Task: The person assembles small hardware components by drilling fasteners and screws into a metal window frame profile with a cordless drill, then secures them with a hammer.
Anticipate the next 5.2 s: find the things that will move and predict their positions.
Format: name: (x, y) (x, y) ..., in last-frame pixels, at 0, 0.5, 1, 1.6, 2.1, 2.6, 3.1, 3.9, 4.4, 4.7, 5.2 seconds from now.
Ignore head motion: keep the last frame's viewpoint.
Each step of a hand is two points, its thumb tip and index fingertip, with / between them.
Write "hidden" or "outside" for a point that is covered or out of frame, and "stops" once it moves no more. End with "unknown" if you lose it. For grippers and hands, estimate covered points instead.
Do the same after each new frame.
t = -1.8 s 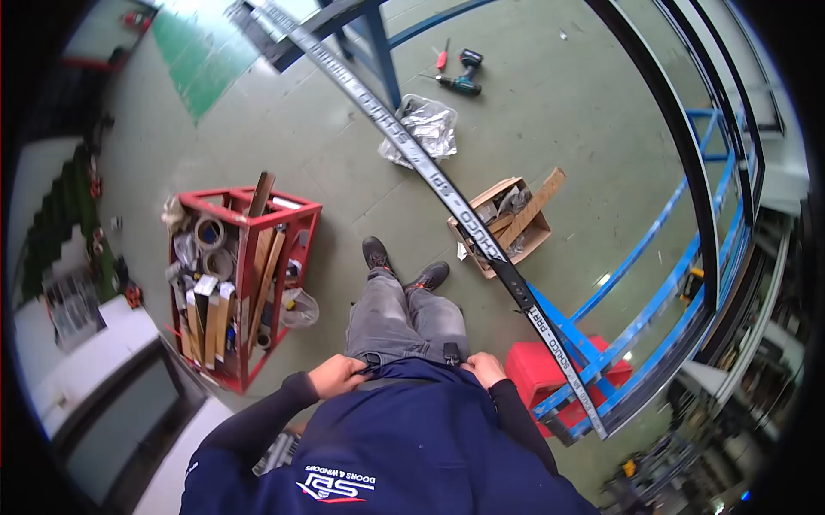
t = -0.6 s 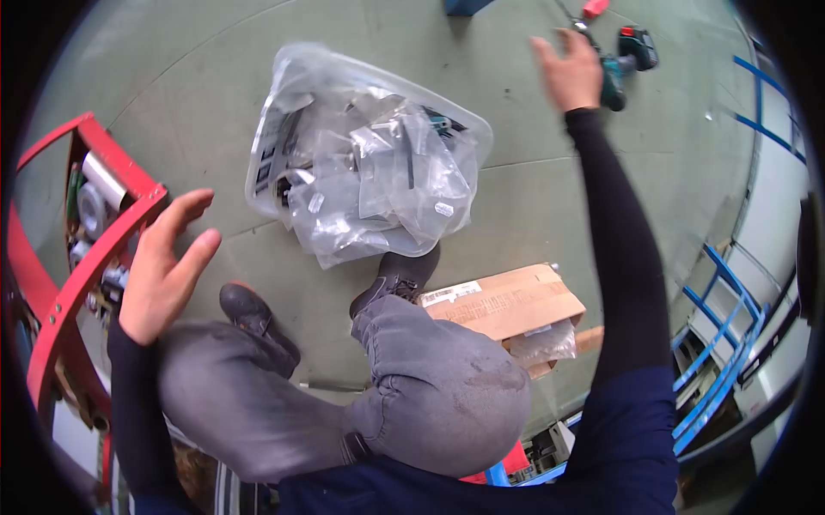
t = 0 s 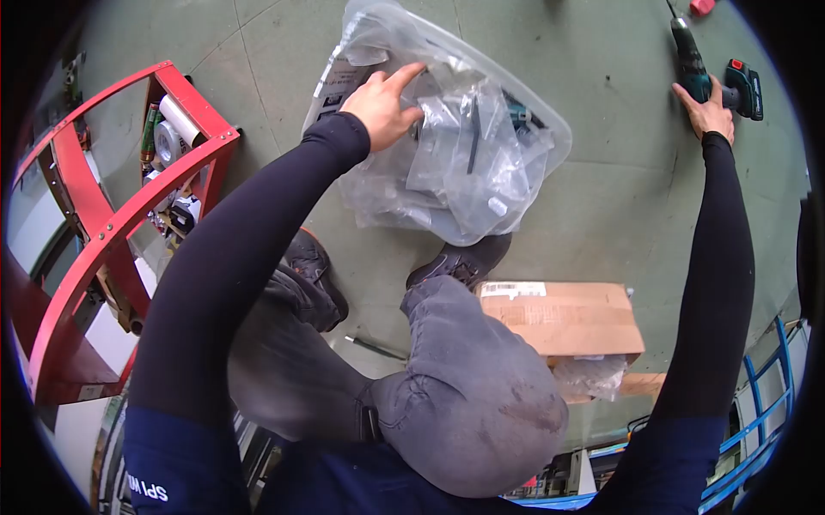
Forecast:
teal cordless drill: (706, 77) (685, 171) (598, 257) (595, 277) stops
open cardboard box of supplies: (565, 335) (565, 335) (565, 335) (540, 350) (537, 364) (535, 364) (512, 351) (504, 391) (489, 420) stops
small clear hardware bag: hidden hidden hidden hidden hidden hidden hidden hidden (478, 449) (437, 451) (416, 443)
left hand: (416, 113)/(410, 72) (372, 145)/(379, 136) (403, 215)/(405, 178) (372, 348)/(386, 294) (454, 419)/(458, 389) (483, 382)/(485, 335) (495, 349)/(499, 326) (500, 352)/(501, 333) (501, 373)/(499, 356) (435, 461)/(454, 449) (422, 452)/(436, 443)
right hand: (677, 84)/(713, 74) (673, 193)/(670, 178) (575, 299)/(563, 266) (473, 372)/(497, 380) (449, 415)/(470, 423) (446, 390)/(451, 391) (485, 400)/(487, 396) (480, 377)/(489, 369) (473, 463)/(475, 458) (418, 463)/(434, 454) (429, 458)/(435, 447)

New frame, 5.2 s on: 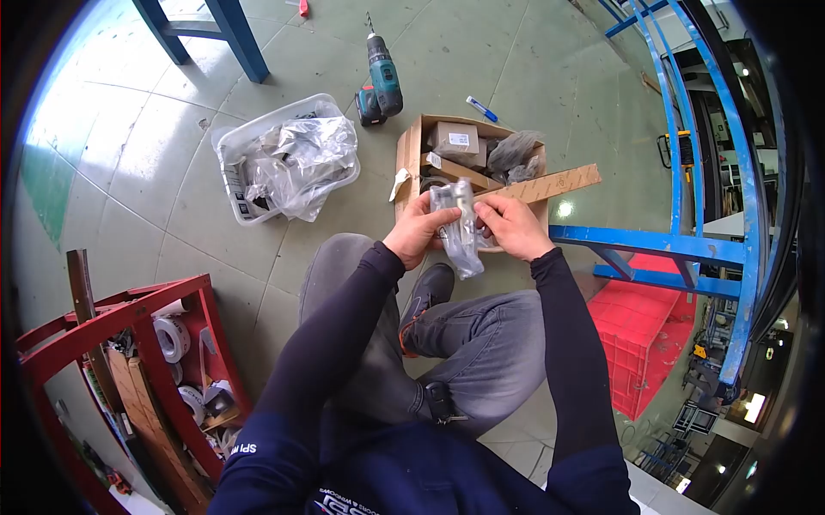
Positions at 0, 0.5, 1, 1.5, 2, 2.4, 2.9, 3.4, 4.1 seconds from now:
small clear hardware bag: (456, 225) (450, 208) (484, 206) (459, 216) (464, 218) (469, 218) (465, 210) (472, 214) (471, 225)
left hand: (458, 211)/(456, 200) (429, 180)/(430, 178) (481, 223)/(476, 200) (447, 181)/(468, 198) (447, 178)/(475, 194) (459, 193)/(461, 194) (442, 172)/(451, 174) (471, 215)/(469, 202) (472, 218)/(472, 210)
right hand: (475, 211)/(474, 214) (480, 212)/(483, 205) (513, 182)/(500, 190) (480, 201)/(480, 203) (485, 189)/(477, 194) (482, 197)/(479, 205) (498, 183)/(493, 187) (501, 198)/(496, 200) (509, 232)/(489, 220)

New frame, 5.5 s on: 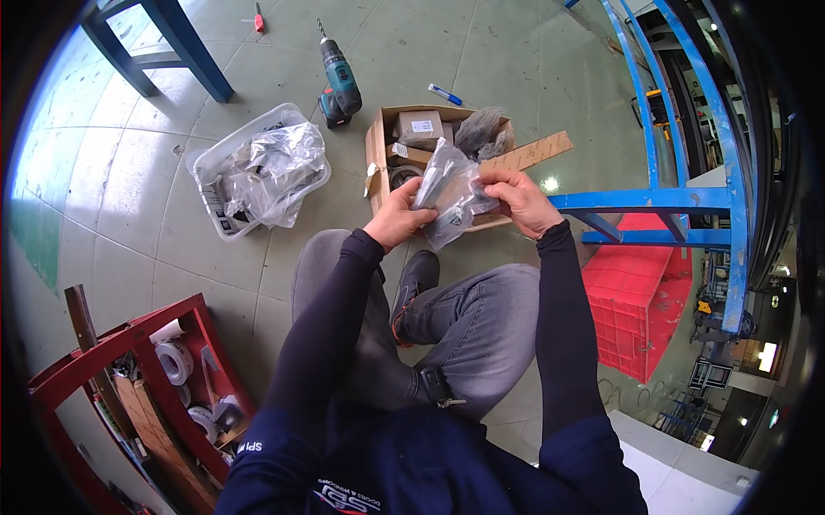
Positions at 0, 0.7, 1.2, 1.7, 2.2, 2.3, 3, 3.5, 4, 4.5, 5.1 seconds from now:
small clear hardware bag: (451, 192) (451, 196) (450, 200) (443, 195) (436, 196) (439, 205) (439, 188) (434, 177) (435, 186) (438, 198) (435, 188)
left hand: (438, 213)/(440, 187) (443, 201)/(444, 196) (428, 183)/(441, 194) (419, 175)/(419, 197) (414, 178)/(413, 206) (421, 182)/(415, 209) (433, 183)/(436, 187) (429, 185)/(423, 177) (425, 185)/(422, 192) (412, 179)/(410, 198) (397, 176)/(408, 182)
right hand: (489, 185)/(475, 183) (485, 191)/(470, 190) (473, 175)/(466, 182) (454, 166)/(445, 178) (443, 168)/(436, 180) (437, 179)/(432, 190) (452, 175)/(455, 172) (435, 184)/(448, 184) (437, 188)/(443, 187) (448, 188)/(443, 172) (450, 175)/(455, 163)

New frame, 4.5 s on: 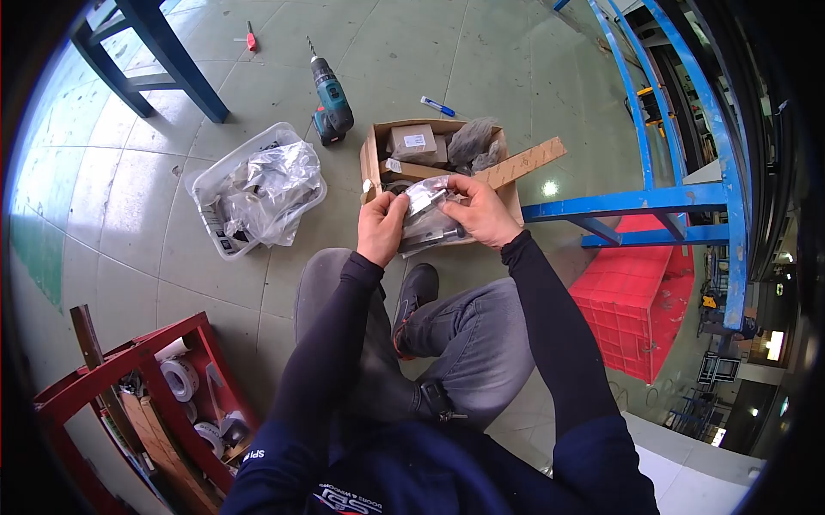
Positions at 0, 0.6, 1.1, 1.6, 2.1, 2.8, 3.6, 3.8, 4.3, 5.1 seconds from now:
small clear hardware bag: (429, 214) (426, 204) (421, 214) (418, 212) (428, 214) (413, 203) (392, 193) (399, 192) (411, 188) (389, 196)
rectangular metal hinge block: hidden hidden (420, 198) (458, 176) (507, 150) (446, 192) (430, 208) (445, 199) (450, 203) hidden
steel pin with black cap: hidden hidden hidden hidden hidden hidden (411, 201) (425, 193) (431, 183) hidden
left hand: (403, 196)/(402, 215) (390, 193)/(400, 198) (384, 188)/(394, 192) (380, 187)/(391, 186) (399, 190)/(411, 195) (390, 185)/(404, 193) (357, 179)/(374, 185) (359, 176)/(376, 181) (377, 176)/(387, 184) (366, 194)/(385, 191)
right hand: (439, 204)/(433, 188) (440, 191)/(444, 179) (430, 208)/(441, 195) (425, 208)/(431, 187) (545, 139)/(525, 137) (424, 200)/(430, 197) (408, 211)/(414, 195) (418, 205)/(423, 188) (417, 206)/(425, 185) (398, 241)/(401, 225)

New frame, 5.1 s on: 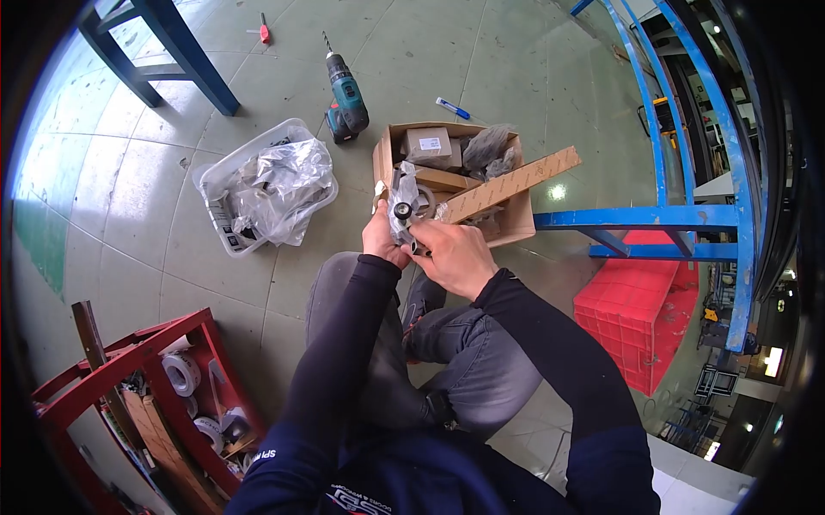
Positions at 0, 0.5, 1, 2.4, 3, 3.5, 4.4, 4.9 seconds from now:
small clear hardware bag: (405, 203) (396, 210) (399, 202) (390, 250) (356, 265) (357, 264) (358, 252) (363, 253)
rectangular metal hinge block: hidden hidden hidden (499, 301) (458, 304) (456, 321) (463, 314) (463, 314)
rectangular metal hinge block: hidden hidden (432, 235) (508, 293) (465, 310) (472, 310) (481, 311) (471, 317)
steel pin with black cap: hidden hidden hidden (499, 282) (478, 289) (453, 290) (491, 306) (489, 307)
left hand: (380, 199)/(400, 197) (371, 203)/(391, 214) (358, 197)/(380, 194) (374, 236)/(378, 239) (341, 237)/(354, 242) (346, 239)/(357, 244) (351, 240)/(359, 238) (352, 237)/(364, 240)
right hand: (414, 252)/(418, 236) (415, 279)/(405, 253) (410, 243)/(426, 234) (514, 274)/(513, 270) (472, 285)/(469, 289) (455, 297)/(451, 305) (472, 304)/(478, 308) (478, 305)/(489, 306)

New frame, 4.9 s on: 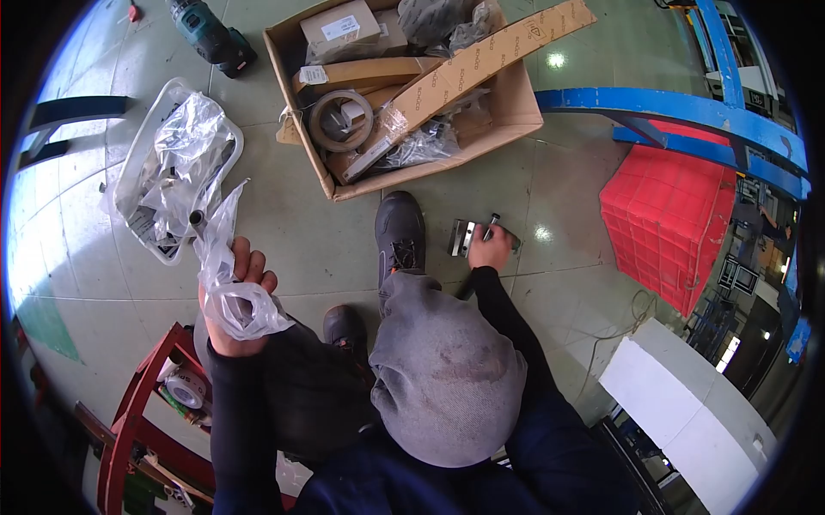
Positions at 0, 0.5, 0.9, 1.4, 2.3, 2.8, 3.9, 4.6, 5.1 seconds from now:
small clear hardware bag: (235, 268) (270, 237) (313, 178) (78, 273) hidden (327, 218) (411, 236) (344, 331) (249, 296)
steel pin with black cap: (491, 227) (499, 189) (482, 222) (353, 437) (508, 442) (472, 293) (622, 266) hidden hidden
left hand: (210, 252)/(227, 248) (199, 218)/(229, 209) (215, 156)/(252, 145) unknown
right hand: (476, 227)/(491, 225) (488, 187)/(499, 185) (386, 274)/(331, 244) (261, 280)/(240, 243) (627, 191)/(554, 293) (480, 252)/(477, 254) (686, 258)/(682, 237) outside/(561, 222) (389, 229)/(339, 200)

